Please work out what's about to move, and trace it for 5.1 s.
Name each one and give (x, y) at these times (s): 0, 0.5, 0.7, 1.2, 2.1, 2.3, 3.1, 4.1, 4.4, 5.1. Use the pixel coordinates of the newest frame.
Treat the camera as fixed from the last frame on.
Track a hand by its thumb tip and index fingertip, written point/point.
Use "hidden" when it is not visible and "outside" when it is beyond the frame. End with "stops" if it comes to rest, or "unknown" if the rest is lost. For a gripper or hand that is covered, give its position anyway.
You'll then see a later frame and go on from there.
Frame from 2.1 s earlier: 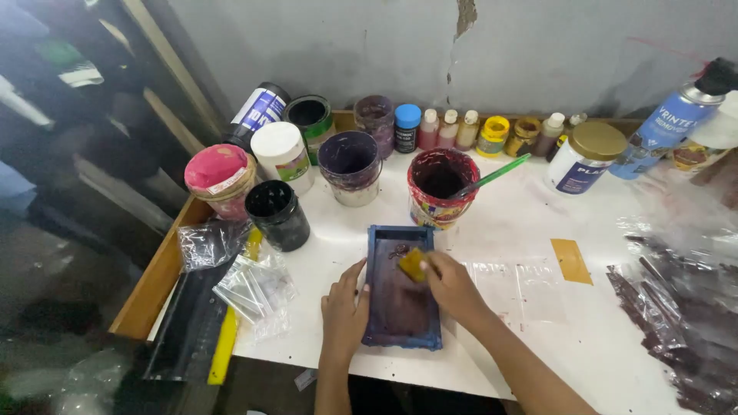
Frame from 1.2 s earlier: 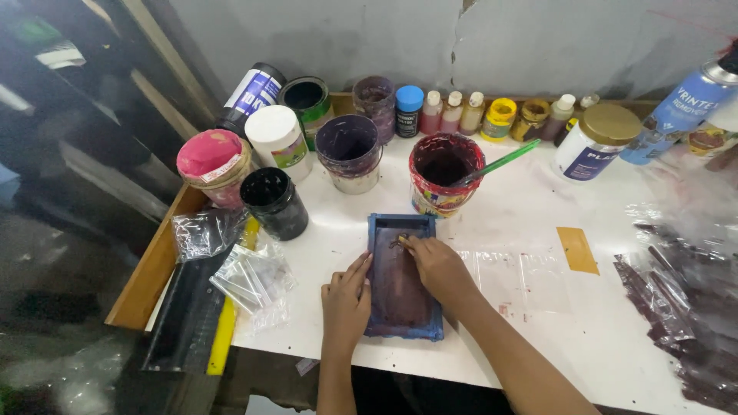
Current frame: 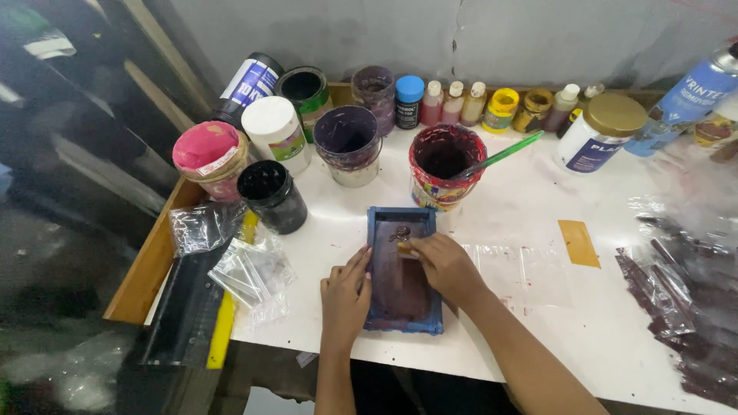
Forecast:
small yellow squeegee: (407, 247) (403, 283) (405, 278) (405, 286) (403, 282) (402, 246) (405, 257) (400, 275) (400, 245) (412, 236)
right hand: (417, 254)/(409, 241) (416, 295)/(400, 286) (415, 283)/(409, 275) (418, 314)/(401, 292) (417, 293)/(403, 282) (414, 259)/(400, 244) (420, 266)/(404, 244) (411, 300)/(399, 278) (410, 261)/(401, 245) (416, 242)/(414, 233)

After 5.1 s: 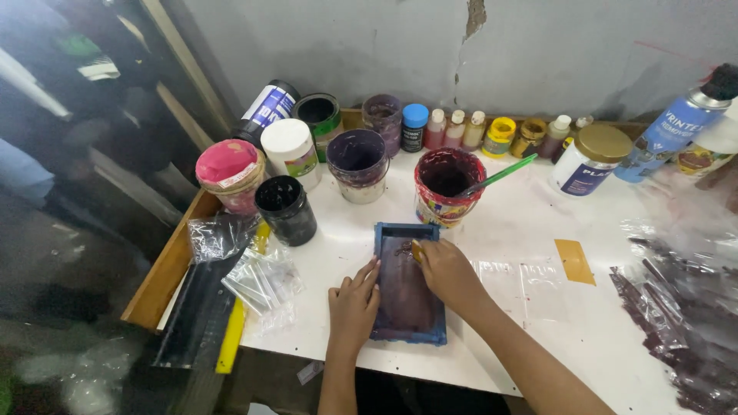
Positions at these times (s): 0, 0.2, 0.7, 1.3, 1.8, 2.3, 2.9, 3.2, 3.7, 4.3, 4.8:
small yellow squeegee: (416, 250) (411, 246) (408, 278) (409, 271) (407, 295) (404, 312) (404, 308) (405, 290) (404, 314) (405, 308) (400, 280)
right hand: (420, 256)/(418, 248) (414, 254)/(412, 247) (416, 283)/(406, 272) (415, 277)/(409, 268) (419, 303)/(407, 294) (416, 332)/(400, 315) (415, 328)/(403, 310) (419, 297)/(406, 287) (416, 330)/(404, 313) (424, 316)/(405, 307) (408, 287)/(409, 286)

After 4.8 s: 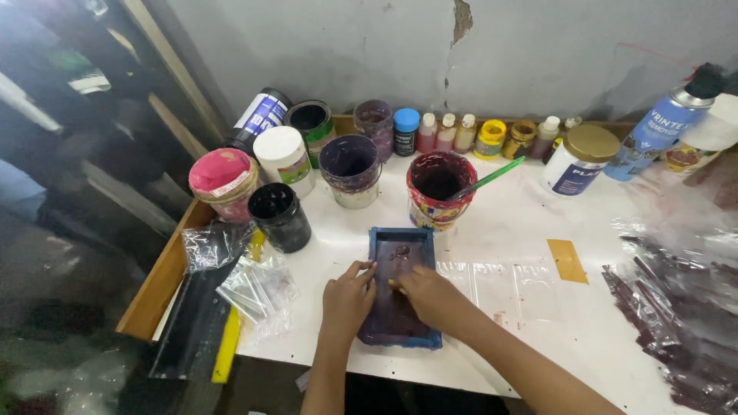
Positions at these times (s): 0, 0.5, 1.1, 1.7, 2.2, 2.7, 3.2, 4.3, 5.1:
small yellow squeegee: (395, 284) (398, 263) (400, 286) (401, 285) (401, 255) (401, 305) (392, 315) (400, 301) (403, 317)
right hand: (404, 291)/(404, 289) (406, 271)/(403, 267) (408, 292)/(406, 285) (411, 291)/(407, 284) (412, 258)/(405, 249) (407, 311)/(406, 309) (401, 322)/(396, 319) (407, 323)/(400, 304) (423, 325)/(406, 319)

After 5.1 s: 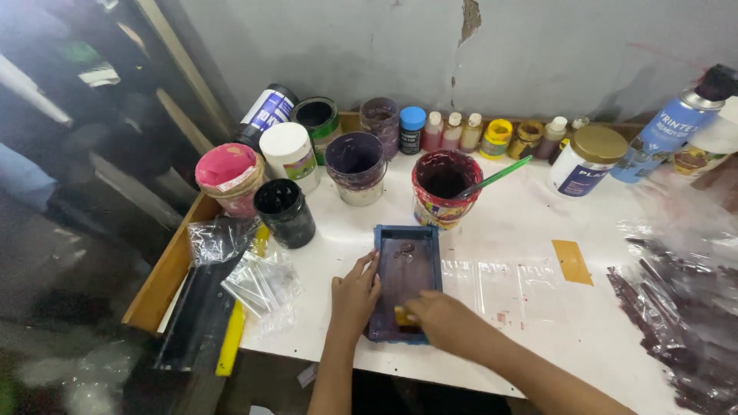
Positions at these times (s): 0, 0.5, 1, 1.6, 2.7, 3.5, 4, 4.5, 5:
small yellow squeegee: (405, 315) (399, 277) (406, 285) (400, 297) (402, 276) (403, 308) (402, 275) (410, 269) (405, 314)
right hand: (425, 323)/(408, 317) (408, 287)/(401, 279) (414, 293)/(410, 286) (408, 314)/(403, 298) (412, 286)/(404, 276) (416, 317)/(404, 307) (411, 282)/(404, 275) (419, 271)/(412, 266) (420, 319)/(407, 313)

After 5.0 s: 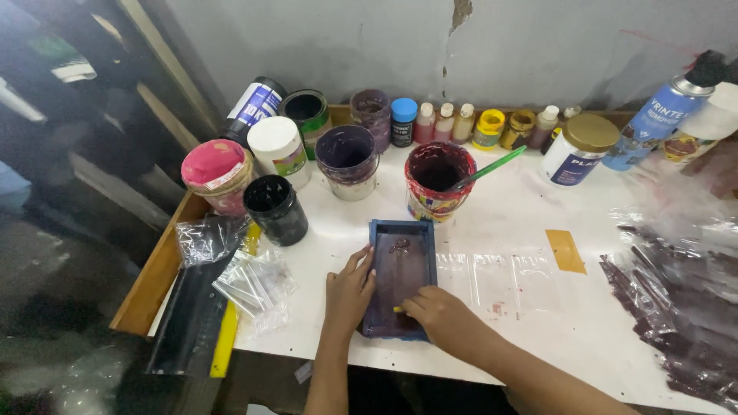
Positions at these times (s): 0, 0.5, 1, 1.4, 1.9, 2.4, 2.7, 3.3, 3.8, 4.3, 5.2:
small yellow squeegee: (400, 309) (400, 293) (403, 258) (396, 309) (399, 297) (404, 252) (395, 312) (400, 295) (405, 251) (408, 284) (441, 343)
right hand: (416, 313)/(403, 307) (406, 304)/(398, 294) (404, 259)/(401, 254) (411, 312)/(404, 306) (406, 299)/(401, 293) (405, 252)/(400, 248) (412, 315)/(398, 305) (408, 298)/(399, 290) (406, 250)/(403, 247) (419, 282)/(404, 274) (411, 343)/(413, 321)

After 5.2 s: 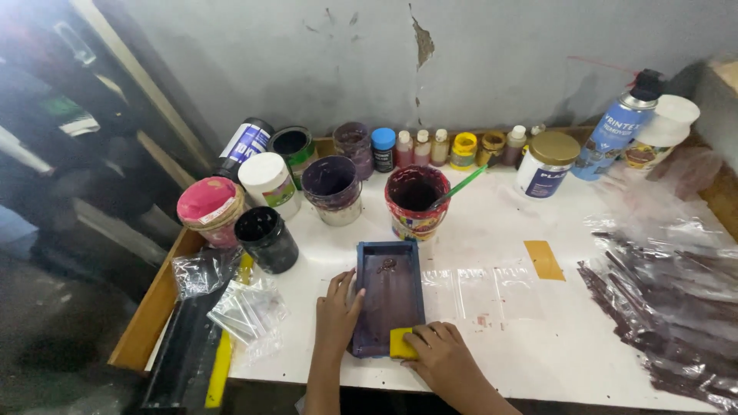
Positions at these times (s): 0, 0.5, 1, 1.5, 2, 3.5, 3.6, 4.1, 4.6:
small yellow squeegee: (402, 342) (416, 337) stops
blue screen-printing frame: (387, 299) (388, 299) (386, 300) (384, 298) (342, 301) (395, 313) (409, 310) stops
left hand: (362, 289)/(355, 271) (367, 296)/(353, 281) (364, 299)/(353, 285) (359, 298)/(350, 284) (311, 310)/(297, 293) (364, 321)/(354, 300) (381, 313)/(373, 295) stops
right hand: (404, 360)/(405, 338) (449, 310)/(450, 280) (435, 319)/(429, 289) (436, 320)/(428, 288) (436, 318)/(425, 290) (442, 314)/(442, 290) (436, 320)/(442, 293) (441, 325)/(452, 293) (440, 332)/(448, 297)

